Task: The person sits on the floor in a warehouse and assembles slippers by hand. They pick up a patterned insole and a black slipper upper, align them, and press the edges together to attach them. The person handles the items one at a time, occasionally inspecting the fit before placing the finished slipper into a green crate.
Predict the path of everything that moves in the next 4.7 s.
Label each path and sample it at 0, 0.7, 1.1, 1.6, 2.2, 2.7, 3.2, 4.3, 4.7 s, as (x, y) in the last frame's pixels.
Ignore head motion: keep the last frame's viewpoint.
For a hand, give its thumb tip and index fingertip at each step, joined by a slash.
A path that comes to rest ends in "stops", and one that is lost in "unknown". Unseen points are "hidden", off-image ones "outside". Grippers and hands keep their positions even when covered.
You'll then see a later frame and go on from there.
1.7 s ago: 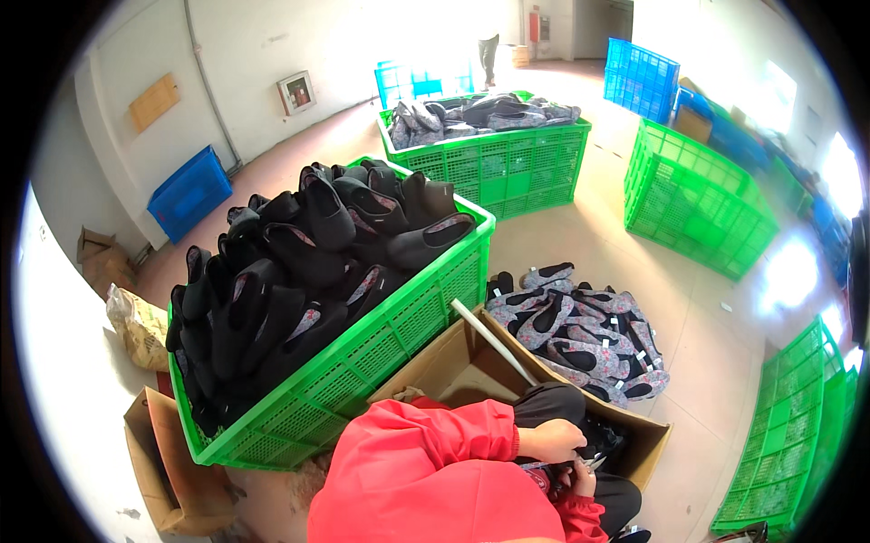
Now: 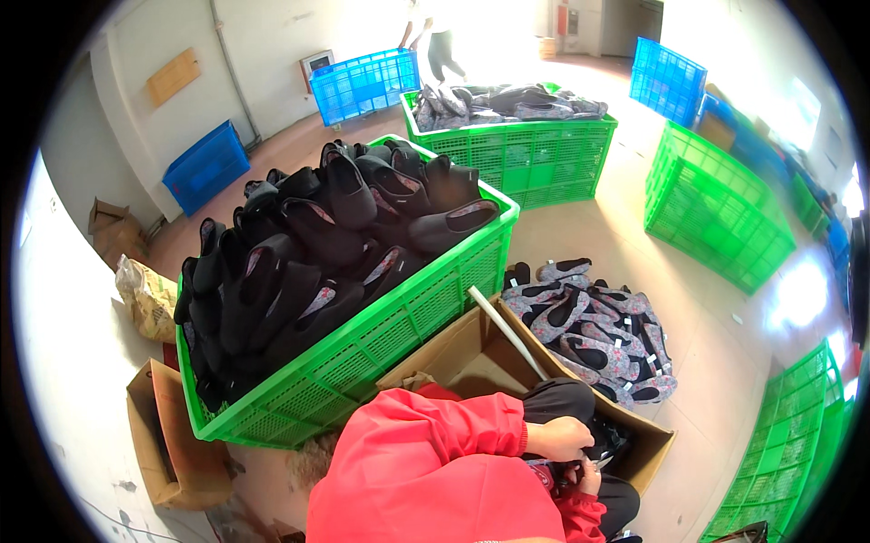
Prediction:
black slipper with floral lining: (546, 475) (552, 477) (551, 476) (550, 476) (548, 470) (534, 452) (541, 449) stops
left hand: (578, 458)/(580, 449) (579, 459)/(580, 451) (578, 460)/(580, 450) (578, 459)/(580, 451) (578, 461)/(579, 451) (589, 462)/(591, 453) (592, 446)/(589, 450) stops
right hand: (587, 455)/(580, 461) (592, 454)/(585, 457) (592, 453)/(585, 458) (592, 453)/(585, 460) (599, 462)/(591, 460) (595, 465)/(585, 462) (603, 476)/(586, 474) (589, 454)/(583, 461) (590, 454)/(583, 458)

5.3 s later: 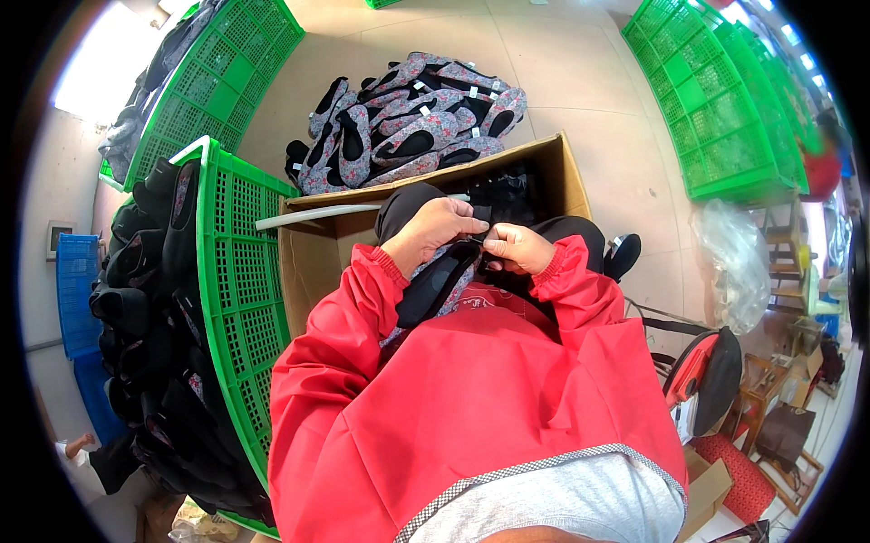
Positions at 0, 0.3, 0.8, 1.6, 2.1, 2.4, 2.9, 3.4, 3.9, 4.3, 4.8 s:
black slipper with floral lining: (436, 282) (437, 282) (440, 277) (458, 265) (456, 264) (454, 264) (449, 267) stops
small metal scissors: (487, 242) (487, 241) (509, 250) (478, 265) (475, 262) (474, 263) (484, 253) (473, 242) (471, 230) (472, 235) (474, 247)
left hand: (486, 226)/(478, 227) (487, 225)/(478, 227) (457, 213)/(459, 209) (458, 250)/(459, 242) (454, 249)/(454, 240) (455, 250)/(456, 239) (438, 265)/(440, 260) (444, 259)/(438, 248) (444, 253)/(447, 244) (447, 264)/(452, 259) (445, 273)/(443, 272)
right hand: (484, 242)/(488, 249) (484, 241)/(488, 248) (515, 249)/(507, 255) (476, 273)/(476, 263) (472, 267)/(472, 262) (475, 261)/(471, 264) (464, 259)/(470, 236) (464, 249)/(459, 249) (463, 244)/(454, 246) (465, 251)/(462, 252) (468, 256)/(463, 254)

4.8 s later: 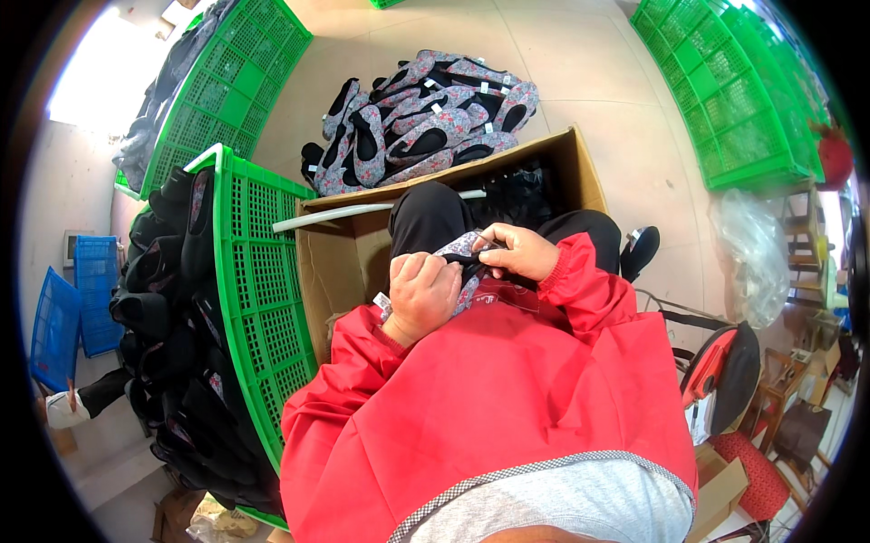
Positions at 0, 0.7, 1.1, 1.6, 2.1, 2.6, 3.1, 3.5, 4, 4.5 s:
black slipper with floral lining: (457, 269) (459, 269) (459, 268) (463, 264) (468, 278) (488, 252) (496, 242) (490, 246) (467, 282) (463, 297)
small metal scissors: (487, 244) hidden hidden hidden (530, 246) (517, 206) (529, 161) (510, 165) (495, 209) (490, 231)
left hand: (457, 271)/(456, 270) (455, 273)/(453, 272) (458, 273)/(455, 273) (464, 274)/(461, 266) (473, 258)/(484, 229) (481, 224)/(475, 209) (487, 198)/(478, 174) (479, 191)/(469, 180) (445, 246)/(443, 243) (447, 274)/(458, 267)
right hand: (481, 253)/(477, 252) (486, 272)/(493, 267) (481, 271)/(491, 265) (495, 263)/(501, 259) (512, 259)/(516, 248) (502, 215)/(511, 198) (504, 172)/(499, 145) (494, 181)/(484, 159) (501, 226)/(476, 222) (485, 260)/(470, 250)

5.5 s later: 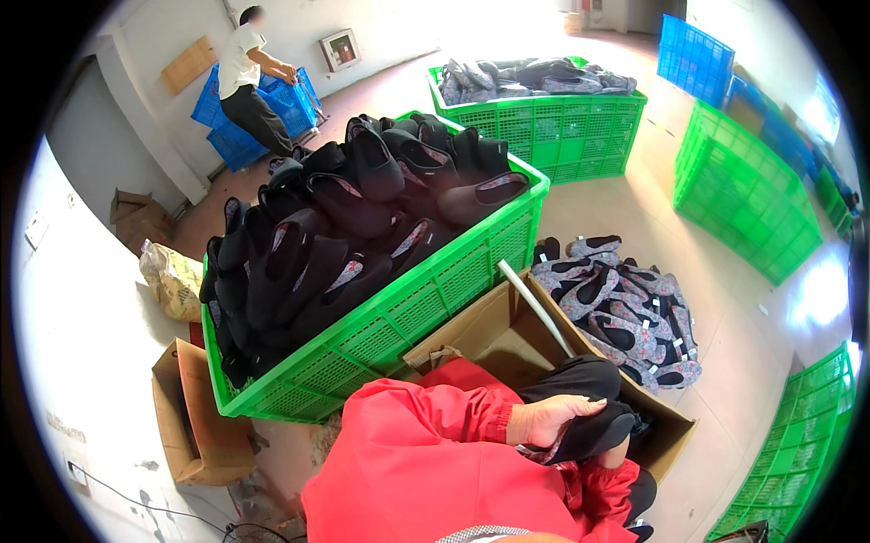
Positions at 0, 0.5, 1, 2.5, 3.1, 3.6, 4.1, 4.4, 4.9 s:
black slipper with floral lining: (582, 433) (585, 420) (581, 410) (583, 395) (585, 394) (554, 329) (603, 353) (643, 395) (615, 435)
small metal scissors: hidden hidden (596, 437) (610, 438) (621, 451) (608, 442) (638, 438) (659, 448) (636, 444)
left hand: (602, 402)/(615, 415) (596, 382)/(612, 396) (587, 368)/(608, 381) (581, 420)/(581, 415) (581, 406)/(585, 403) (540, 315)/(552, 320) (594, 352)/(601, 350) (640, 403)/(625, 400) (611, 418)/(612, 430)
right hand: (607, 414)/(598, 406) (607, 426)/(602, 416) (596, 429)/(582, 419) (587, 442)/(594, 434) (616, 439)/(606, 442) (606, 438)/(595, 430) (621, 432)/(630, 413) (643, 435)/(665, 421) (608, 451)/(626, 438)

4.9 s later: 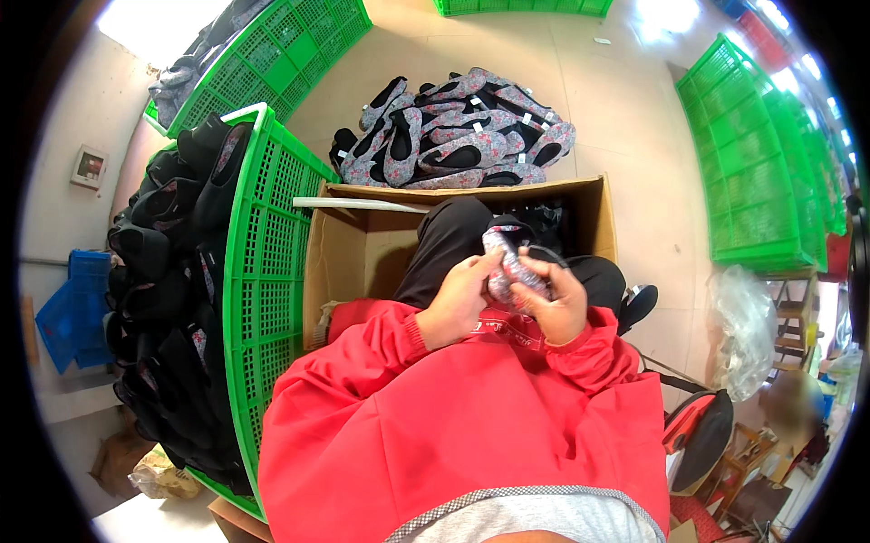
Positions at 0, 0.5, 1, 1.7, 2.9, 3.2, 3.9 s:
black slipper with floral lining: (511, 265) (465, 269) (457, 258) (453, 257) (447, 264) (455, 267) (452, 269)
small metal scissors: (541, 258) (507, 237) (477, 220) (476, 236) (478, 251) (480, 254) (484, 263)
left hand: (493, 251)/(507, 260) (449, 245)/(440, 252) (444, 262)/(445, 265) (448, 279)/(440, 269) (419, 272)/(421, 251) (456, 287)/(439, 258) (444, 229)/(435, 217)
right hand: (516, 287)/(524, 261) (461, 264)/(466, 253) (449, 238)/(454, 235) (448, 236)/(456, 233) (462, 260)/(472, 251) (460, 259)/(468, 253) (468, 273)/(477, 268)

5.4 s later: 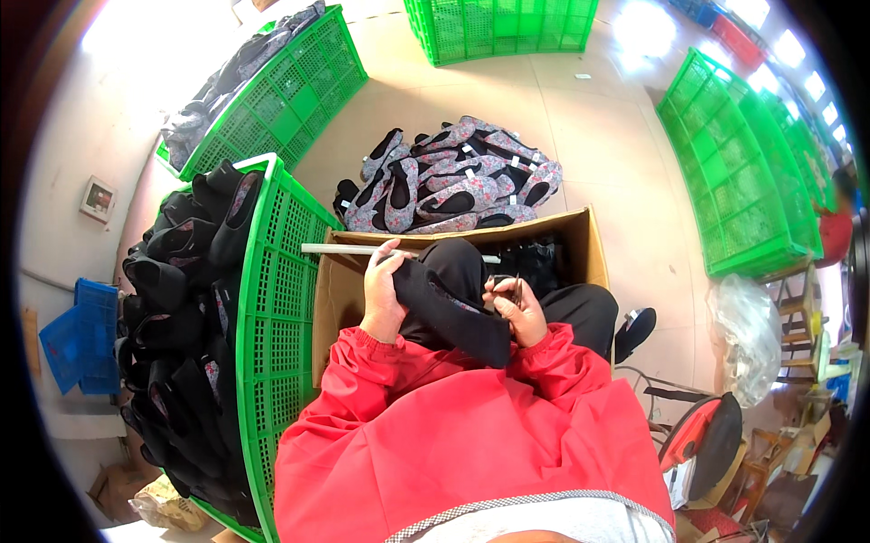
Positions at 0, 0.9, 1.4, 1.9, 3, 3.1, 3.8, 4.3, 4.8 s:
black slipper with floral lining: (451, 312) (447, 297) (473, 287) (436, 309) (149, 345) stops
small metal scissors: (517, 292) (529, 299) (535, 301) (539, 302) (620, 312) (614, 316) stops
inside-out floral slipper: (458, 197) (458, 197) (458, 197) (458, 197) (458, 197) (458, 197) (458, 197) (458, 197) (466, 171)
left hand: (400, 255)/(398, 240) (383, 236)/(379, 220) (410, 247)/(423, 237) (383, 293)/(390, 281) (308, 273)/(303, 258) (352, 272)/(351, 258) (450, 234)/(444, 214) (450, 230)/(450, 222) (450, 185)/(447, 167)
right hand: (495, 301)/(495, 290) (519, 296)/(514, 287) (552, 286)/(534, 286) (545, 284)/(531, 285) (611, 299)/(612, 292) (609, 303)/(610, 296) (611, 311)/(613, 305) (614, 313)/(615, 307) (606, 310)/(608, 305)

